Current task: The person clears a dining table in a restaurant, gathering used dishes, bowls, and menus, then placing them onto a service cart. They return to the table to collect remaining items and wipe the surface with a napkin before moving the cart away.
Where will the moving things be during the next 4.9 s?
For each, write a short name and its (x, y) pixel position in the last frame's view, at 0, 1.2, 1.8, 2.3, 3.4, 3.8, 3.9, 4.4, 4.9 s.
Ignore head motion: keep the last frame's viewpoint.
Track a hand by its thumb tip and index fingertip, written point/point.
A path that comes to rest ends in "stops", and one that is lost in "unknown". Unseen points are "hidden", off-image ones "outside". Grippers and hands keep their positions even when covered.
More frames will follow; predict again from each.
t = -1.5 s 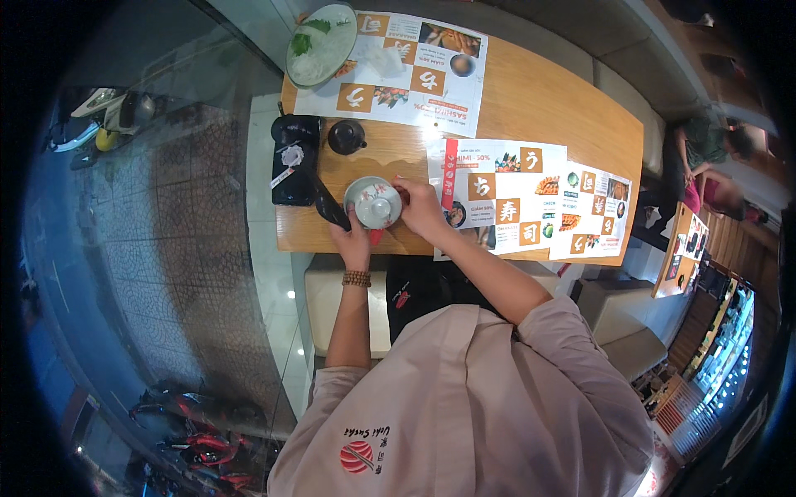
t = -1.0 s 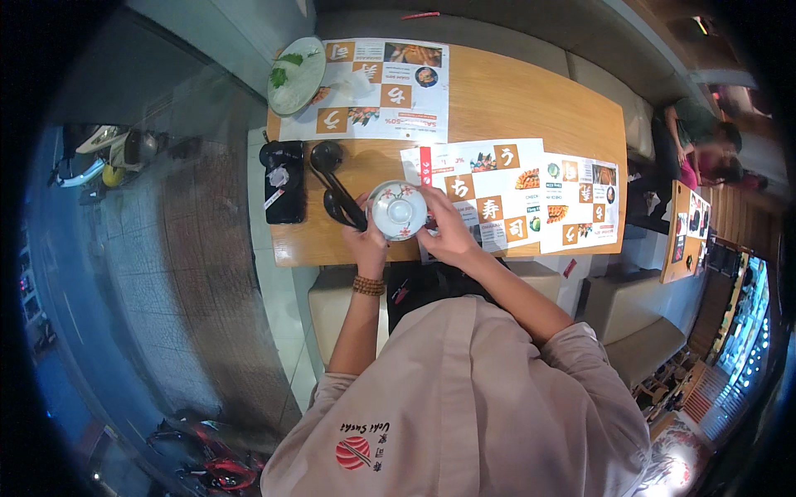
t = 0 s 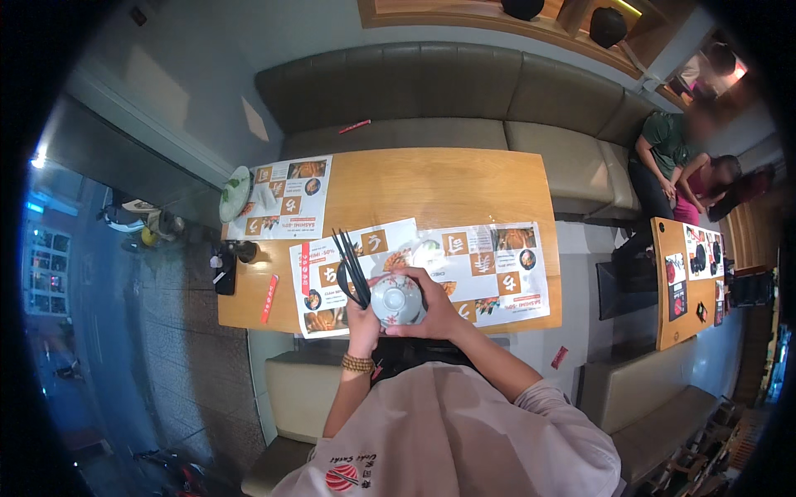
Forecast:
white floral lidded cup: (397, 299) (613, 387) outside outside (687, 466) (712, 437) (719, 427) (737, 387) (749, 365)
black chopsticks and spoon: (352, 271) (619, 340) (616, 484) outside (687, 448) (712, 422) (717, 411) (733, 373) (746, 354)
left hand: (378, 290)/(378, 281) (609, 366)/(605, 361) (616, 475)/(610, 474) outside (685, 457)/(681, 457) (710, 430)/(707, 429) (715, 420)/(712, 419) (732, 381)/(730, 381) (746, 359)/(744, 360)
right hand: (392, 330)/(399, 269) (595, 386)/(629, 376) (621, 475)/(622, 490) outside (685, 467)/(690, 462) (710, 437)/(714, 435) (716, 428)/(721, 424) (735, 390)/(739, 383) (748, 364)/(750, 363)

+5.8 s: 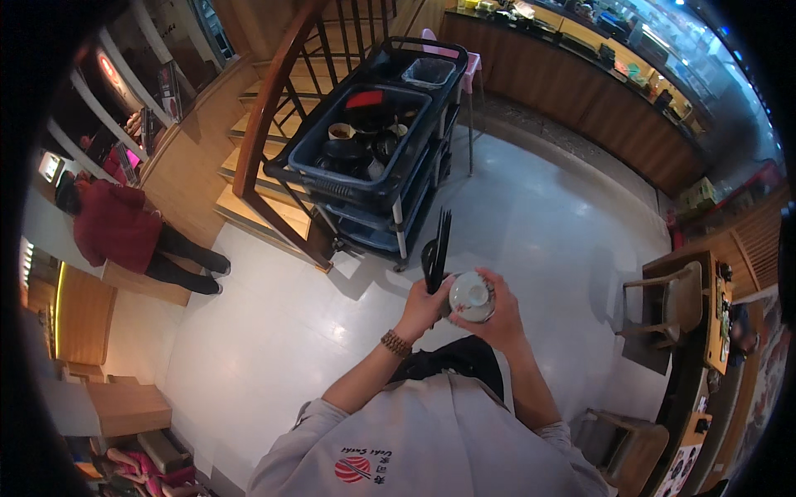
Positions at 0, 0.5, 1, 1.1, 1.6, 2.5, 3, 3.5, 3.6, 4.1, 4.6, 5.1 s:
white floral lidded cup: (471, 297) (439, 122) (404, 124) (401, 128) (399, 135) (388, 118) (368, 142) (369, 130) hidden hidden hidden hidden
black chopsticks and spoon: (437, 253) (358, 141) (353, 124) (351, 128) (349, 141) (356, 135) (367, 133) (367, 133) (367, 133) hidden hidden hidden
small white floral saucer: (445, 302) (396, 159) (365, 146) (365, 149) (366, 151) hidden hidden hidden hidden hidden hidden hidden
left hand: (451, 280)/(454, 283) (378, 154)/(374, 159) (356, 141)/(347, 141) (356, 145)/(348, 145) (361, 153)/(351, 160) (364, 146)/(347, 150) (429, 281)/(428, 295) (511, 312)/(514, 309) (493, 351)/(494, 346) (438, 460)/(440, 456) (488, 419)/(485, 413) outside
right hand: (455, 316)/(481, 272) (434, 140)/(434, 106) (408, 134)/(397, 116) (408, 136)/(396, 119) (409, 141)/(390, 125) (396, 125)/(374, 107) (376, 146)/(347, 133) (367, 140)/(352, 117) (355, 137)/(345, 117) (253, 215)/(252, 210) outside (309, 489)/(311, 484)

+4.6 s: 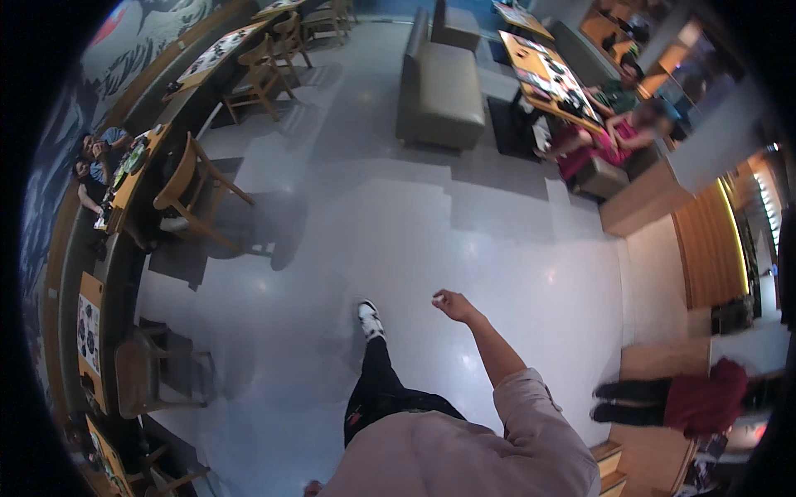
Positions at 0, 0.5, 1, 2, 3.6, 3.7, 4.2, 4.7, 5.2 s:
left hand: (316, 458)/(321, 460) (289, 190)/(291, 196) (292, 185)/(294, 195) (332, 57)/(332, 61) (492, 7)/(490, 11) (495, 8)/(493, 11) (504, 11)/(502, 12) (495, 16)/(495, 16) (502, 8)/(505, 9)
right hand: (435, 305)/(437, 298) (451, 278)/(452, 285) (370, 105)/(374, 108) (392, 42)/(393, 47) (491, 5)/(485, 7) (494, 5)/(488, 8) (513, 23)/(511, 28) (515, 36)/(517, 39) (515, 34)/(514, 36)

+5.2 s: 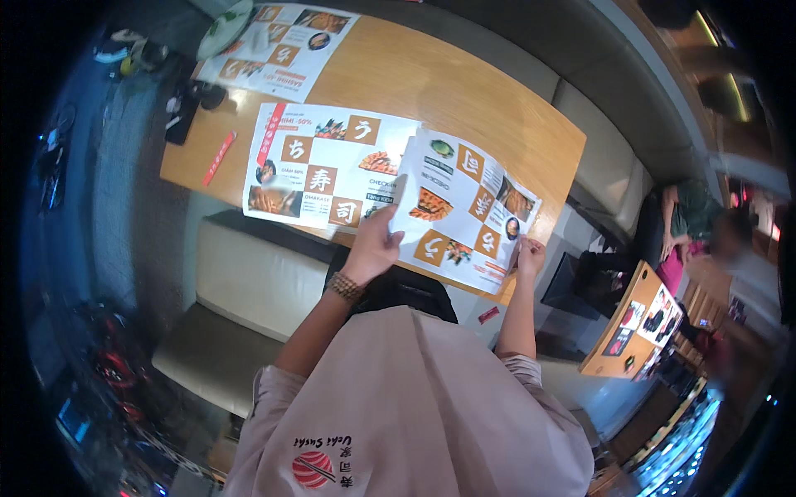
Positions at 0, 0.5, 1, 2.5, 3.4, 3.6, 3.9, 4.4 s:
printed paper menu placemat: (464, 211) (339, 164) (337, 170) (341, 173) (286, 130) stops
green oval plate with leaves: (225, 29) (225, 29) (225, 29) (225, 29) (225, 29) (225, 29) (237, 27) (239, 20)
red chopstick sleeve: (219, 158) (219, 158) (244, 157) (319, 169) (310, 167) stops
left hand: (404, 234)/(400, 207) (271, 202)/(265, 185) (241, 176)/(232, 168) (272, 184)/(257, 174) (258, 182)/(261, 179) (241, 189)/(245, 188) (240, 188)/(245, 189) (244, 195)/(247, 194)
right hand: (524, 235)/(530, 240) (453, 187)/(457, 181) (382, 196)/(396, 178) (404, 222)/(412, 222) (263, 68)/(274, 61) (237, 55)/(259, 46) (233, 55)/(256, 40) (247, 50)/(262, 35)

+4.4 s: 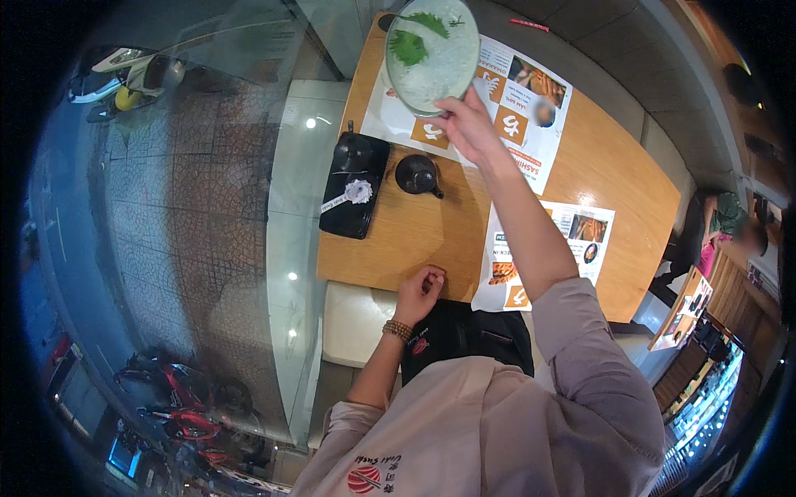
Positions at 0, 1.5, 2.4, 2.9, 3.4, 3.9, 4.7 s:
printed paper menu placemat: (566, 248) (566, 248) (566, 248) (566, 248) (566, 248) (566, 248) (544, 307)
printed paper menu placemat: (491, 106) (491, 106) (460, 97) (475, 99) (573, 141) (560, 237) (532, 243)
green oval plate with leaves: (432, 55) (440, 246) (453, 250) stops
crumpled white napkin: (471, 93) (471, 93) (442, 85) (453, 91) (565, 133) (554, 246) (517, 250)
left hand: (440, 280)/(440, 276) (405, 238)/(409, 240) (393, 88)/(358, 72) (400, 93)/(365, 69) (515, 113)/(505, 96) (506, 259)/(495, 240) (452, 273)/(432, 275)
right hand: (439, 103)/(444, 77) (438, 291)/(452, 256) (533, 142)/(532, 146) (538, 148)/(540, 143) (611, 203)/(613, 197) (599, 259)/(600, 252) (572, 264)/(580, 255)

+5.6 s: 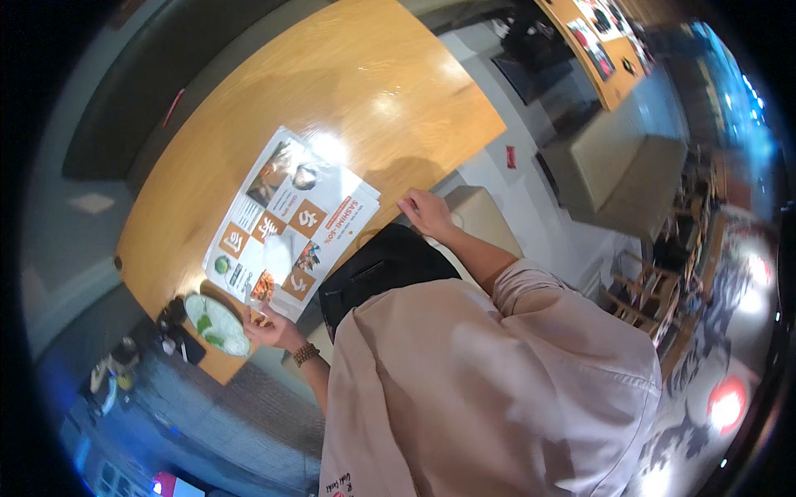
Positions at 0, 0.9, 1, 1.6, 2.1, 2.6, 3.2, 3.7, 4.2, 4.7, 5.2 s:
red chopstick sleeve: (173, 107) (173, 107) (173, 107) (173, 107) (173, 107) (173, 107) (173, 107) (173, 107) (173, 107) (173, 107) (185, 95)
red wet-wipe packet: (510, 157) (510, 157) (510, 157) (510, 157) (510, 157) (516, 167) (518, 136) (533, 85) (445, 69) (454, 30) (461, 21)
left hand: (260, 303)/(248, 307) (433, 172)/(430, 194) (436, 149)/(433, 175) (600, 180)/(600, 179) (586, 169)/(586, 188) (565, 168)/(571, 188) (538, 167)/(525, 163) (534, 90)/(522, 89) (449, 73)/(449, 73) (469, 47)/(468, 52) (482, 25)/(491, 32)
right hand: (405, 205)/(413, 205) (471, 186)/(475, 191) (482, 160)/(482, 174) (537, 208)/(535, 214) (522, 175)/(523, 177) (511, 177)/(516, 177) (515, 155)/(514, 156) (534, 88)/(524, 87) (529, 54)/(526, 53) (316, 9)/(321, 9) (204, 95)/(190, 96)

